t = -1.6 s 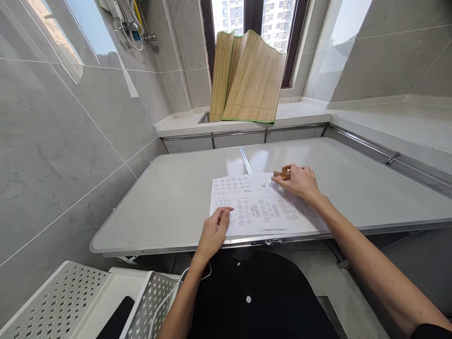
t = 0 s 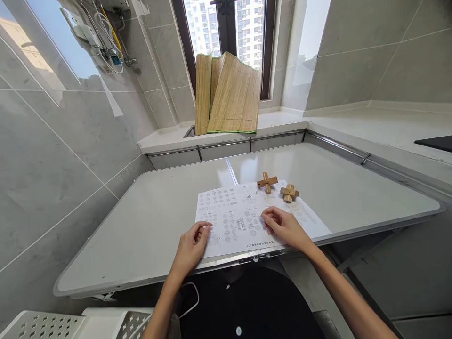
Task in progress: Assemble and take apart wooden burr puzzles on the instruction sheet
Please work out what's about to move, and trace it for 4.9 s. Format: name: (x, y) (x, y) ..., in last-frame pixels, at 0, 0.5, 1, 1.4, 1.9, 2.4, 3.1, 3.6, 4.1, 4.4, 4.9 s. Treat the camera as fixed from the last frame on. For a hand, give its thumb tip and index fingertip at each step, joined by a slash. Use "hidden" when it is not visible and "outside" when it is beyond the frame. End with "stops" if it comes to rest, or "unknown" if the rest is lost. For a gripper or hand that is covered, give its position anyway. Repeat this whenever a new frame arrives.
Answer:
left hand: (211, 227)/(213, 229) (209, 226)/(210, 228) (207, 220)/(206, 222) (207, 220)/(204, 222) (205, 222)/(203, 224) stops
right hand: (261, 215)/(263, 220) (261, 214)/(261, 220) (261, 213)/(261, 219) (260, 212)/(260, 219) (259, 212)/(259, 220) (260, 211)/(260, 220) (261, 211)/(260, 220) (261, 211)/(260, 220) (261, 211)/(259, 219) (261, 211)/(260, 220) (289, 195)/(286, 200)

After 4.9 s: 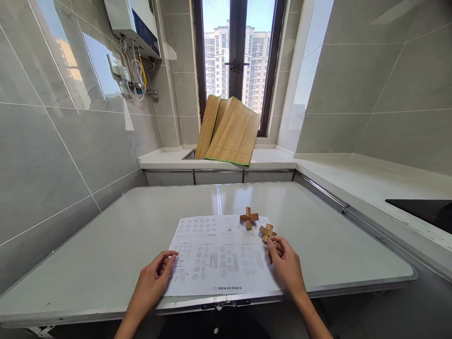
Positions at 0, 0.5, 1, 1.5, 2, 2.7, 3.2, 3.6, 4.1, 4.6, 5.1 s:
light wooden burr puzzle: (268, 233) (267, 233) (265, 235) (241, 243) (227, 250) (228, 258) (228, 252) (219, 242) (215, 235) (214, 234) (219, 239)
left hand: (177, 256)/(177, 257) (178, 256)/(177, 258) (176, 256)/(176, 258) (215, 260)/(214, 249) (231, 266)/(227, 235) (235, 282)/(233, 245) (234, 270)/(227, 239) (227, 253)/(220, 229) (223, 245)/(216, 225) (219, 240)/(211, 224) (226, 249)/(220, 228)
right hand: (267, 239)/(267, 243) (271, 232)/(276, 235) (270, 233)/(272, 242) (251, 243)/(246, 244) (238, 249)/(228, 259) (228, 268)/(226, 277) (229, 255)/(226, 256) (224, 255)/(218, 241) (222, 246)/(219, 244) (222, 249)/(219, 248) (225, 246)/(221, 239)

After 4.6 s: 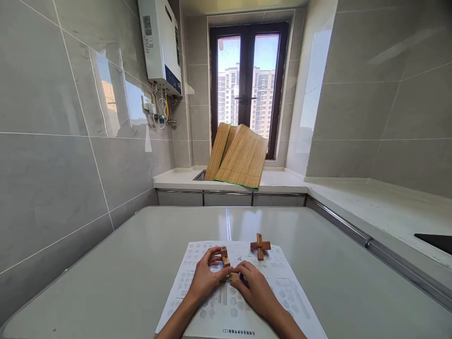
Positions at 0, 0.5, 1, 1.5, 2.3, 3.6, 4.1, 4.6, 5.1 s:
light wooden burr puzzle: (226, 261) (231, 267) (235, 269) (236, 263) hidden hidden hidden hidden hidden
light notched wooden piece: hidden hidden hidden hidden (243, 255) (239, 251) (237, 251) (235, 251) (235, 257)
left hand: (231, 268)/(223, 249) (239, 279)/(232, 254) (242, 285)/(237, 255) (240, 277)/(234, 252) (228, 250)/(219, 238) (227, 245)/(223, 233) (227, 247)/(223, 234) (227, 250)/(224, 236) (225, 253)/(222, 237)
right hand: (234, 279)/(231, 277) (238, 275)/(234, 267) (241, 274)/(236, 274) (240, 270)/(239, 271) (242, 262)/(244, 268) (241, 258)/(246, 263) (240, 258)/(243, 261) (239, 257)/(246, 264) (239, 261)/(246, 267)

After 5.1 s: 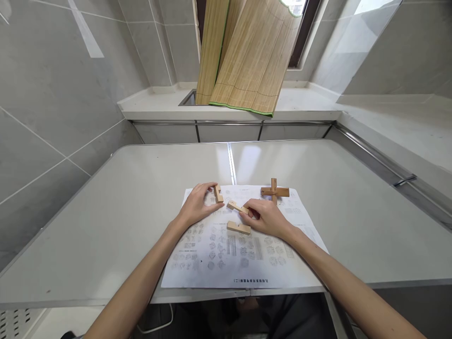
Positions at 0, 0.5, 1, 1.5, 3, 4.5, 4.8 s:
dark wooden cross puzzle: (274, 191) (274, 191) (274, 191) (274, 191) (272, 184) (270, 185) (255, 193)
light notched wooden piece: (218, 194) (215, 199) (216, 201) (216, 202) (217, 201) hidden (196, 194)
light notched wooden piece: (237, 208) (240, 214) (239, 218) (240, 214) hidden hidden (192, 196)
light notched wooden piece: (239, 228) (239, 228) (239, 228) (239, 219) hidden (184, 200) (184, 200)
left hand: (224, 204)/(219, 186) (221, 209)/(215, 190) (222, 210)/(218, 193) (221, 209)/(219, 194) (222, 205)/(222, 198) (219, 203)/(219, 197) (232, 211)/(231, 202)
right hand: (242, 213)/(251, 218) (246, 217)/(254, 222) (245, 222)/(246, 217) (243, 225)/(244, 218) (266, 191)/(263, 191) (262, 190)/(265, 189) (252, 199)/(254, 194)

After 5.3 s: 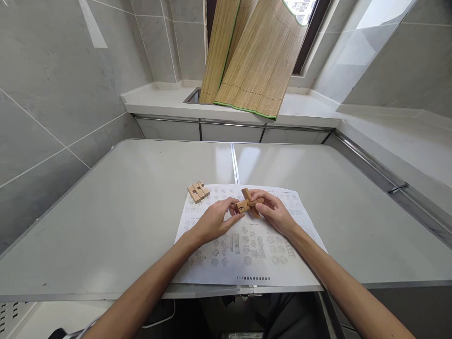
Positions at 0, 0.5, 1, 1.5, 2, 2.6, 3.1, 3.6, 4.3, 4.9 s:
dark wooden cross puzzle: (249, 203) (248, 205) (249, 205) (250, 207) (250, 205) (250, 205) (250, 207) (253, 210) (238, 195) (241, 199)
left hand: (244, 216)/(242, 212) (244, 208)/(241, 220) (241, 205)/(243, 209) (241, 206)/(245, 207) (239, 205)/(242, 207) (239, 205)/(240, 209) (241, 208)/(241, 213) (244, 212)/(245, 215) (226, 189)/(228, 198) (230, 193)/(232, 200)
right hand: (256, 204)/(252, 203) (253, 212)/(251, 205) (255, 211)/(248, 189) (245, 223)/(244, 193) (247, 219)/(243, 195) (249, 216)/(244, 194) (257, 209)/(249, 190) (267, 200)/(254, 186) (250, 204)/(256, 183) (241, 227)/(238, 204)

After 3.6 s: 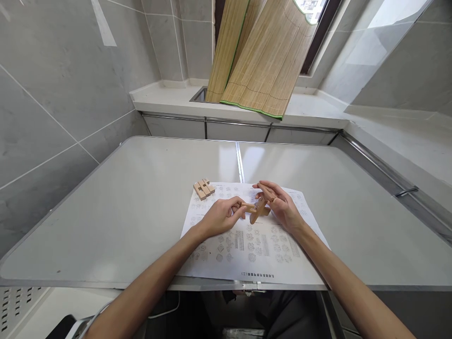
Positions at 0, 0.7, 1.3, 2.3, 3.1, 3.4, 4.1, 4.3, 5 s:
dark wooden cross puzzle: (258, 207) (243, 193) (246, 196) (251, 203) (254, 206) stops
left hand: (249, 208)/(250, 212) (232, 186)/(233, 194) (236, 189)/(237, 197) (242, 193)/(240, 203) (245, 197)/(242, 206) (244, 197)/(243, 206) (242, 194)/(239, 204) (240, 193)/(237, 203) (240, 192)/(237, 201)
right hand: (273, 197)/(260, 183) (255, 201)/(261, 181) (245, 224)/(243, 201) (246, 220)/(258, 178) (247, 222)/(252, 190) (247, 220)/(252, 190) (251, 220)/(255, 192) stops

